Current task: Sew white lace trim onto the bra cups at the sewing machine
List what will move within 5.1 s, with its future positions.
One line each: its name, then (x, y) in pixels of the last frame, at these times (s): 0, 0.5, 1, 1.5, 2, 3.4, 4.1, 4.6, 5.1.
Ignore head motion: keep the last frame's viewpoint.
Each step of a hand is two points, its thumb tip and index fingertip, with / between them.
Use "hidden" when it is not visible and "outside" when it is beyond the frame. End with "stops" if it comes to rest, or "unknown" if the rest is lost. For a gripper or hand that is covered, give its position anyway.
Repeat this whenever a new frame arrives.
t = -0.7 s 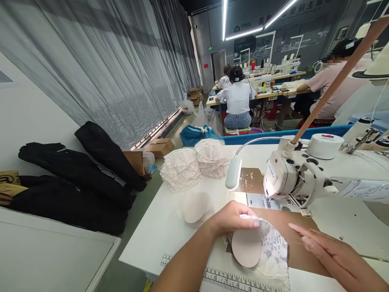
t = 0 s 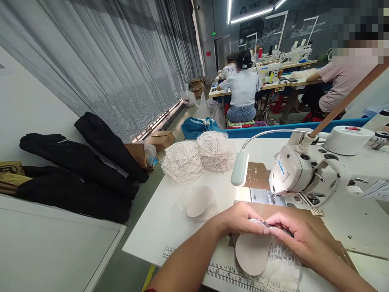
pale bra cup with white lace: (259, 253) (264, 247) (262, 244) (260, 246) (263, 252) (296, 265) stops
pale bra cup with white lace: (199, 201) (199, 201) (199, 201) (199, 201) (199, 201) (239, 238) (243, 246) (245, 248) (234, 243)
dark metal thread snips: (278, 229) (287, 231) (292, 234) (292, 230) (283, 235) hidden (267, 211) (265, 221) (269, 222)
left hand: (273, 235)/(265, 237) (245, 228)/(253, 215) (249, 231)/(236, 238) (267, 232)/(262, 231) (274, 236)/(267, 239) (244, 208)/(242, 212) (259, 227)/(257, 223) (262, 230)/(259, 228) (238, 226)/(242, 214)
right hand: (271, 225)/(267, 231) (275, 230)/(282, 240) (281, 234)/(288, 243) (282, 231)/(278, 234) (275, 234)/(267, 233) unknown

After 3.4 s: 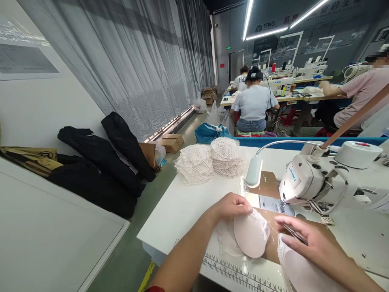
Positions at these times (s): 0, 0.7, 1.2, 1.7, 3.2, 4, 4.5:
pale bra cup with white lace: (250, 234) (253, 242) (255, 244) (245, 240) (256, 245) (277, 226) (289, 233)
dark metal thread snips: hidden (277, 216) (274, 225) (278, 227) (271, 226) (297, 229) (294, 231)
left hand: (254, 210)/(251, 215) (269, 229)/(266, 227) (271, 233)/(268, 232) (247, 227)/(251, 217) (269, 233)/(265, 233) (259, 202)/(259, 202) (281, 231)/(284, 220)

